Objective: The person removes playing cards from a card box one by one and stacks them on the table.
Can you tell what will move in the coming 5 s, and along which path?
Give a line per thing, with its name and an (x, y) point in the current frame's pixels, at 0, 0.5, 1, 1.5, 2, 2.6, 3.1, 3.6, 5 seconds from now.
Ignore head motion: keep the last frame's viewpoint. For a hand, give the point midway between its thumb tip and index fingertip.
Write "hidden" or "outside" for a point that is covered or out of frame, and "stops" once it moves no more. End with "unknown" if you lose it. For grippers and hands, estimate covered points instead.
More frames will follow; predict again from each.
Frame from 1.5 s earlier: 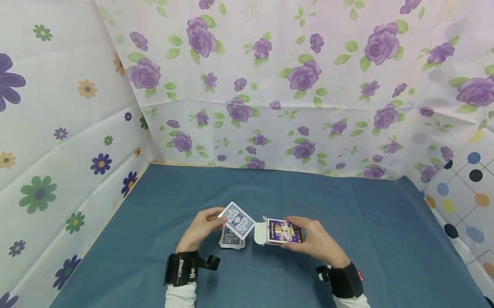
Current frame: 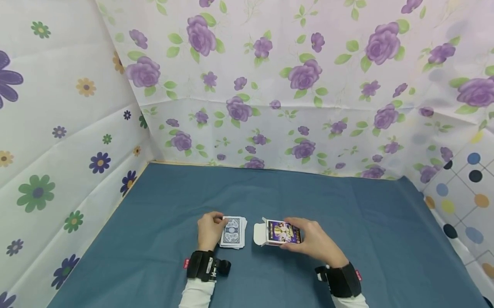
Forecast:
blue-backed playing card: hidden hidden hidden hidden (262, 227) (251, 223) (234, 224) (230, 230) (228, 229)
left hand: (224, 215) (223, 212) (260, 229) (263, 232) (255, 228) (237, 218) (224, 210) (222, 215) (263, 234)

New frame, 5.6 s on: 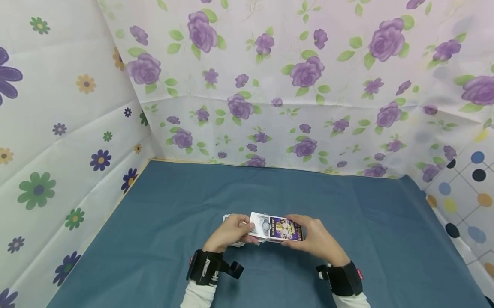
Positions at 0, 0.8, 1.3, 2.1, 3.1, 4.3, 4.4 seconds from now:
blue-backed playing card: (261, 226) (231, 221) (229, 228) (228, 223) hidden hidden hidden
blue-backed playing card: hidden hidden hidden hidden (257, 226) (230, 228) (230, 228)
left hand: (253, 225) (221, 209) (221, 216) (261, 228) (246, 224) (221, 214) (221, 215)

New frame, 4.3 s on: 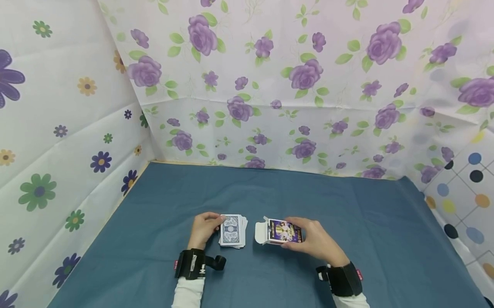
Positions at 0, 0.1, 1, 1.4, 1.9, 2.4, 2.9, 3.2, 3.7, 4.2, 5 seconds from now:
blue-backed playing card: hidden hidden hidden hidden (261, 231) (250, 226) (237, 220) (224, 229) stops
left hand: (221, 215) (221, 216) (247, 219) (262, 233) (257, 233) (237, 222) (224, 212) (219, 213) (219, 216) (220, 218) (245, 220)

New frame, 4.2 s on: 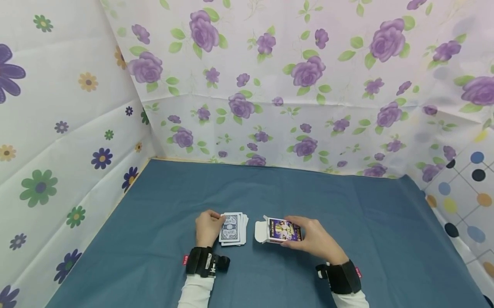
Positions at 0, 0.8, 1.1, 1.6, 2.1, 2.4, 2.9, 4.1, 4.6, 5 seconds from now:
blue-backed playing card: hidden hidden hidden hidden (262, 228) (256, 225) (239, 221) (228, 228) stops
left hand: (221, 216) (246, 218) (263, 229) (261, 231) (257, 229) (244, 224) (230, 209) (220, 219) (223, 211) (260, 227)

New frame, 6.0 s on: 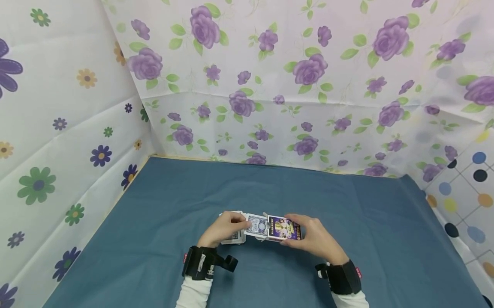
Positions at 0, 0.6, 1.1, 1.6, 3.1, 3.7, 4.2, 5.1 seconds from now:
blue-backed playing card: (258, 225) (254, 224) (233, 224) (226, 225) (224, 222) (224, 222) hidden hidden
blue-backed playing card: hidden hidden hidden hidden hidden (262, 226) (252, 223) (224, 225)
left hand: (247, 224) (242, 217) (226, 210) (220, 209) (262, 226) (255, 223) (239, 217) (219, 212)

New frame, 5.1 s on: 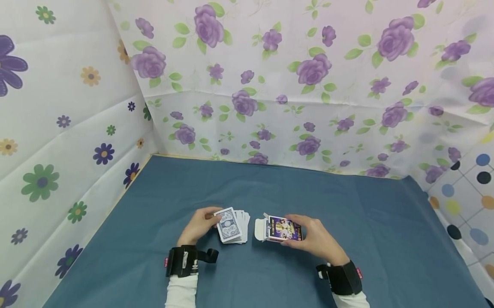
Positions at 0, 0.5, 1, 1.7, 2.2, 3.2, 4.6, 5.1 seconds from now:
blue-backed playing card: hidden hidden hidden hidden (262, 224) (225, 213) (235, 225) (241, 235)
left hand: (221, 211) (219, 213) (223, 210) (265, 228) (250, 226) (209, 211) (225, 211) (254, 215)

